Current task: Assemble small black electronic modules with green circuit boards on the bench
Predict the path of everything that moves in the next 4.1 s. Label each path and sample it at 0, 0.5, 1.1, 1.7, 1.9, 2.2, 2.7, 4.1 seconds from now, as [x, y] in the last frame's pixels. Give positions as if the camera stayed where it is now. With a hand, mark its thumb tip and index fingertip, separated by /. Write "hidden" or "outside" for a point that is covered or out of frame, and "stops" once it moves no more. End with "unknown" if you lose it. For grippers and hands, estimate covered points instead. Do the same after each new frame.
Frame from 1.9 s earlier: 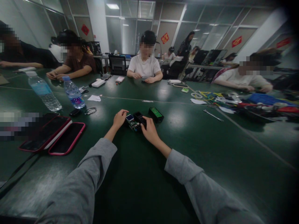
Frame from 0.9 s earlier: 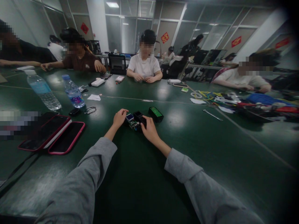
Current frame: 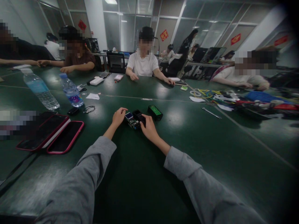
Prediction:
right hand: [142, 122]/[142, 115] [141, 122]/[142, 115] [141, 122]/[141, 115] [141, 122]/[142, 115] [141, 123]/[142, 115] [141, 122]/[142, 115] [141, 122]/[142, 115] [154, 117]/[157, 110]

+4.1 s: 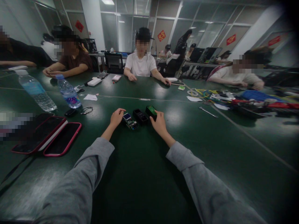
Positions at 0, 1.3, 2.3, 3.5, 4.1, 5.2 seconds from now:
black module casing: [151, 114] [148, 114] [150, 113] [158, 109] [157, 111] [158, 112]
green circuit board with small screen: [152, 111] [149, 113] hidden [147, 114] stops
right hand: [152, 117]/[154, 110] [151, 118]/[151, 111] [154, 118]/[151, 112] [158, 112]/[163, 107] [152, 115]/[151, 112] [148, 118]/[146, 116]

